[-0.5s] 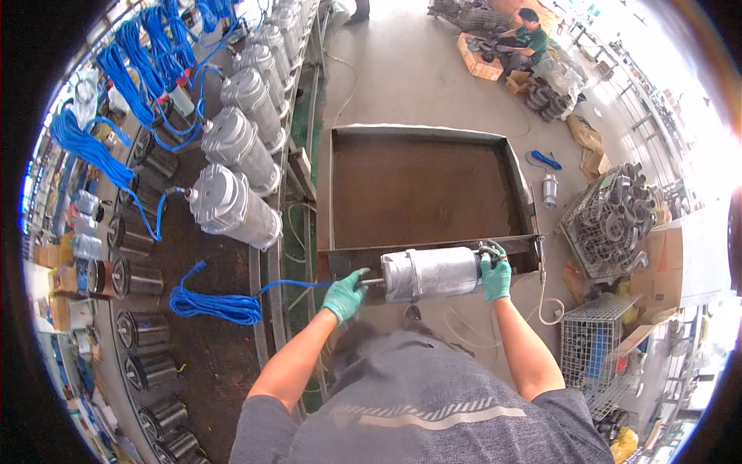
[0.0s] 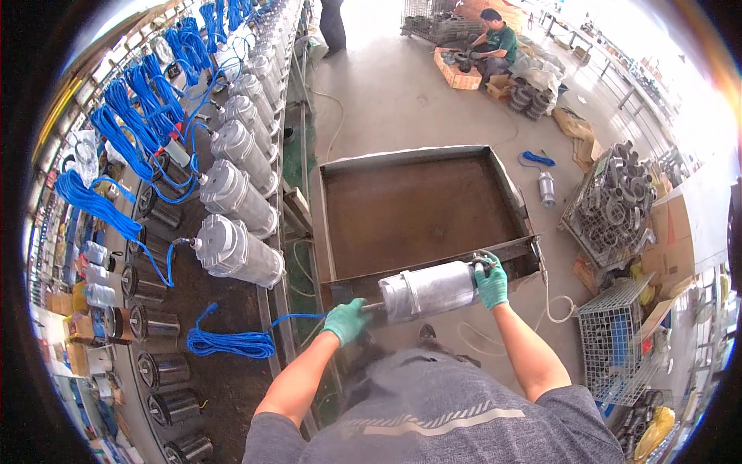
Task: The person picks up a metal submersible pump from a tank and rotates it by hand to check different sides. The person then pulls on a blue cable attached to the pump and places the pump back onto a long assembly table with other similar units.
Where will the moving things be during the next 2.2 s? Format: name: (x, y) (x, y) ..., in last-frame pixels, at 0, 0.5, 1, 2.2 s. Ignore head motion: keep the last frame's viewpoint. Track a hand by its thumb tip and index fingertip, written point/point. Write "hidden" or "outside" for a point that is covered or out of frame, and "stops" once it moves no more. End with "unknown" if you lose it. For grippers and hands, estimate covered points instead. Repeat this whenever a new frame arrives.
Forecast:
left hand: (369, 316)/(361, 297) (367, 314)/(366, 290) (366, 320)/(356, 317) (364, 317)/(351, 313)

